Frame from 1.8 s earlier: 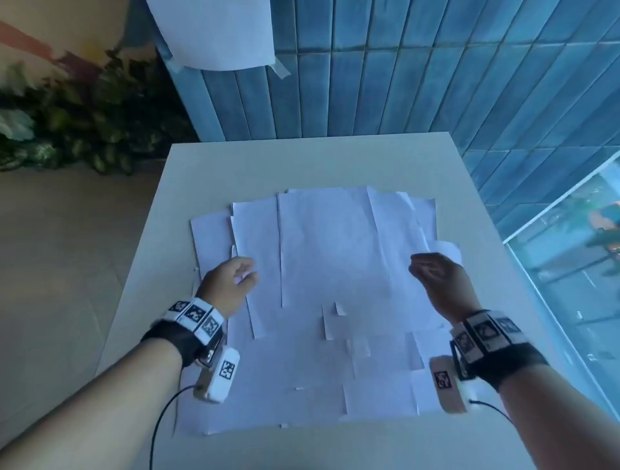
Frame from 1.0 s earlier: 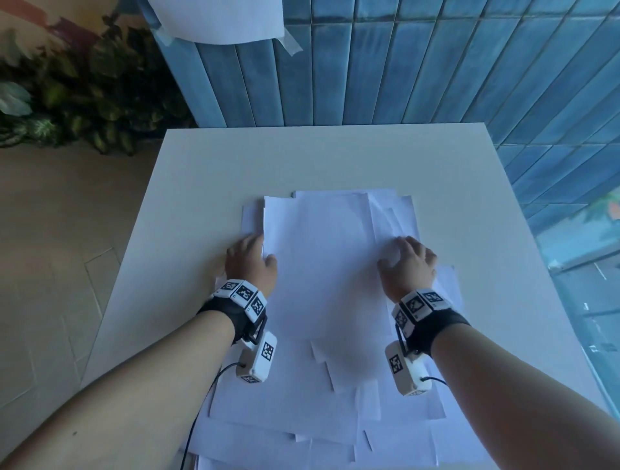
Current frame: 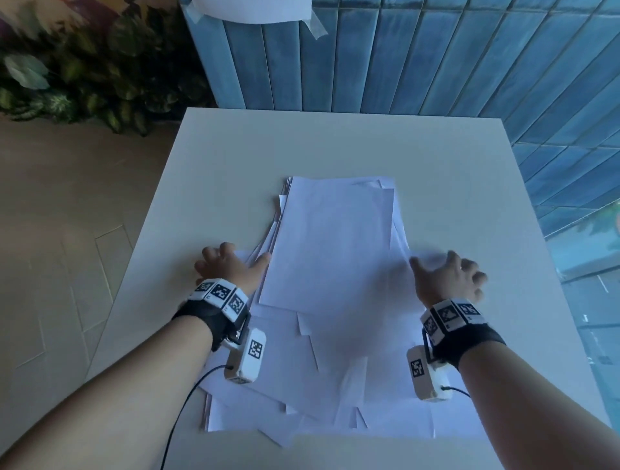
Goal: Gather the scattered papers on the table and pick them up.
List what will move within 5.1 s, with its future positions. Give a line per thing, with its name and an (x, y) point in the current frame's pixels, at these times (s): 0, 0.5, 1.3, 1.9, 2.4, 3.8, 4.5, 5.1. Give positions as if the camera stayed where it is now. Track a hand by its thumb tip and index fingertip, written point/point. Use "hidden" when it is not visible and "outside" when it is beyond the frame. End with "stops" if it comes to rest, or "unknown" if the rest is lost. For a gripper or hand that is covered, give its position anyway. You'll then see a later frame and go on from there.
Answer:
stack of white paper sheets: (334, 300) (345, 313) (362, 325) (363, 327) (365, 324) (358, 322) (358, 327) (361, 342)
left hand: (268, 256)/(232, 251) (278, 287)/(253, 274) (317, 316)/(289, 307) (315, 329)/(287, 294) (325, 319)/(293, 286) (320, 313)/(291, 284) (326, 325)/(296, 297) (318, 337)/(295, 330)
right hand: (416, 260)/(451, 252) (418, 291)/(457, 269) (411, 327)/(434, 319) (430, 327)/(458, 318) (445, 314)/(446, 330) (398, 313)/(413, 307) (384, 332)/(394, 315) (399, 352)/(401, 326)

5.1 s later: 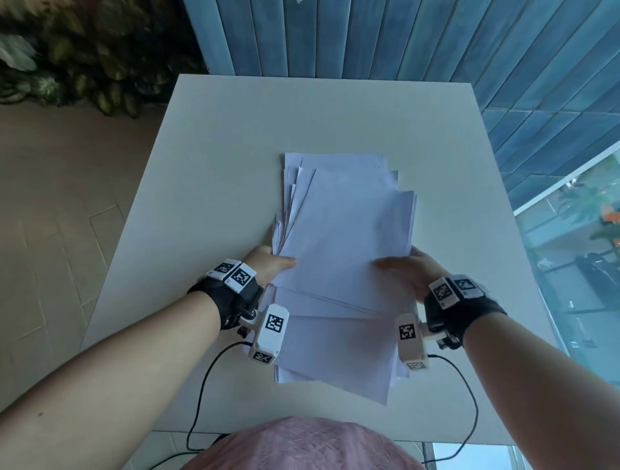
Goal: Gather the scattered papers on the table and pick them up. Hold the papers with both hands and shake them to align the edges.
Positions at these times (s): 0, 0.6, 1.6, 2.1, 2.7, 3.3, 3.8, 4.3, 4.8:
stack of white paper sheets: (341, 269) (350, 217) (331, 173) (328, 184) (331, 188) (314, 187) (307, 206) (318, 203) (317, 207)
left hand: (303, 261)/(283, 261) (302, 227)/(279, 197) (274, 174)/(254, 138) (274, 187)/(243, 131) (283, 193)/(250, 150) (287, 191)/(278, 167) (295, 188)/(284, 153) (293, 199)/(277, 163) (291, 204)/(283, 192)
right hand: (372, 268)/(376, 254) (378, 236)/(385, 220) (376, 184)/(395, 152) (372, 194)/(386, 172) (372, 199)/(392, 166) (321, 135)/(316, 50) (308, 173)/(286, 140) (331, 176)/(326, 127) (311, 158)/(301, 143)

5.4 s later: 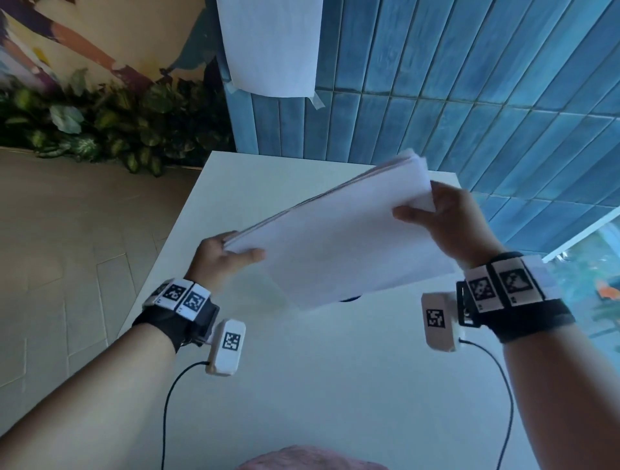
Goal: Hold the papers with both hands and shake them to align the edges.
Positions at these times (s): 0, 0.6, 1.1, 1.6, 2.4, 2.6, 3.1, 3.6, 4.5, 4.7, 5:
stack of white paper sheets: (349, 237) (328, 250) (325, 260) (327, 263) (304, 238) (319, 237) (329, 256) (332, 251) stops
left hand: (268, 253)/(259, 248) (267, 240)/(260, 230) (270, 259)/(257, 245) (276, 280)/(262, 257) (267, 212)/(269, 203) (278, 199)/(285, 195) (287, 229)/(286, 221) (283, 211)/(279, 203) (300, 234)/(282, 215) (300, 253)/(290, 236) (303, 268)/(296, 259)
right hand: (393, 213)/(395, 204) (383, 264)/(387, 267) (370, 273)/(382, 284) (363, 284)/(377, 274) (349, 221)/(387, 175) (346, 199)/(353, 185) (382, 232)/(390, 229) (393, 215)/(387, 208) (366, 240)/(385, 224) (361, 255)/(376, 243) (355, 271)/(366, 261)

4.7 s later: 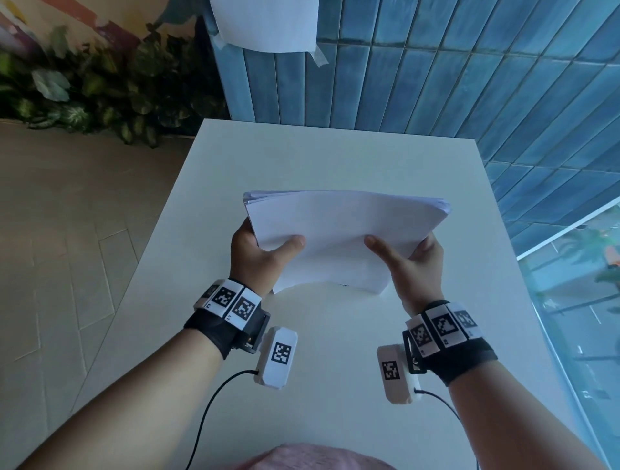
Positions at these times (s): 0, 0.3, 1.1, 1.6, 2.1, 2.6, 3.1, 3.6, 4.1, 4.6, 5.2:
stack of white paper sheets: (339, 238) (340, 237) (339, 241) (334, 216) (338, 216) (335, 221) (336, 245) (336, 260) (336, 245) (336, 247) (334, 259)
left hand: (300, 239)/(287, 219) (303, 253)/(295, 244) (294, 276)/(291, 271) (291, 249)/(280, 258) (267, 193)/(263, 183) (309, 193)/(287, 129) (270, 228)/(271, 214) (278, 246)/(262, 214) (282, 237)/(261, 216) (280, 245)/(271, 245) (282, 254)/(248, 271)
right hand: (368, 240)/(386, 226) (361, 257)/(374, 245) (359, 276)/(365, 274) (373, 265)/(376, 259) (381, 266)/(385, 261) (394, 244)/(391, 233) (403, 231)/(411, 224) (394, 252)/(409, 236) (389, 247)/(407, 234) (388, 253)/(420, 263) (380, 259)/(425, 274)

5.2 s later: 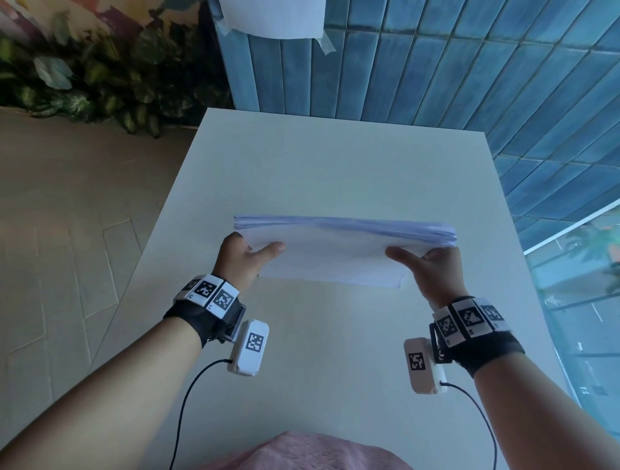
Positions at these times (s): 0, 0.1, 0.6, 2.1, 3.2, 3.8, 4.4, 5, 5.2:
stack of white paper sheets: (339, 252) (338, 245) (317, 244) (357, 241) (338, 240) (334, 241) (333, 232) (328, 238) (329, 239)
left hand: (287, 246)/(253, 262) (285, 241)/(274, 240) (303, 193)/(298, 194) (328, 209)/(321, 204) (277, 216)/(258, 197) (283, 231)/(259, 210) (278, 229)/(258, 218) (279, 235)/(249, 215) (274, 234)/(248, 211)
right hand: (386, 252)/(432, 268) (390, 250)/(431, 265) (330, 196)/(327, 132) (389, 194)/(391, 195) (401, 241)/(417, 231) (381, 246)/(399, 231) (383, 244)/(393, 239) (372, 249)/(402, 225) (371, 250)/(394, 226)

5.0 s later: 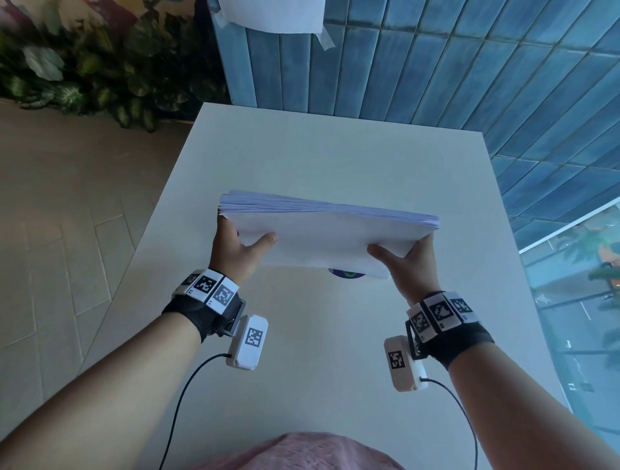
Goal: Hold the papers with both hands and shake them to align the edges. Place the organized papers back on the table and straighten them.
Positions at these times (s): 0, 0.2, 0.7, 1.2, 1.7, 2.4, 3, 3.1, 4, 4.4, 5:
stack of white paper sheets: (325, 237) (326, 239) (327, 229) (330, 220) (328, 224) (331, 218) (356, 225) (358, 230) (355, 223) (353, 220) (349, 236)
left hand: (276, 233)/(245, 213) (271, 233)/(244, 209) (268, 212)/(246, 195) (262, 208)/(250, 188) (263, 211)/(241, 197) (262, 226)/(253, 216) (339, 181)/(336, 157) (335, 187)/(338, 171) (308, 204)/(301, 177) (303, 214)/(291, 195) (288, 234)/(288, 236)
right hand: (370, 249)/(400, 225) (369, 250)/(392, 226) (375, 238)/(404, 221) (386, 231)/(404, 215) (383, 241)/(400, 225) (386, 229)/(390, 223) (397, 175)/(385, 167) (395, 182)/(386, 176) (398, 216)/(412, 200) (397, 224)/(411, 211) (396, 249)/(403, 255)

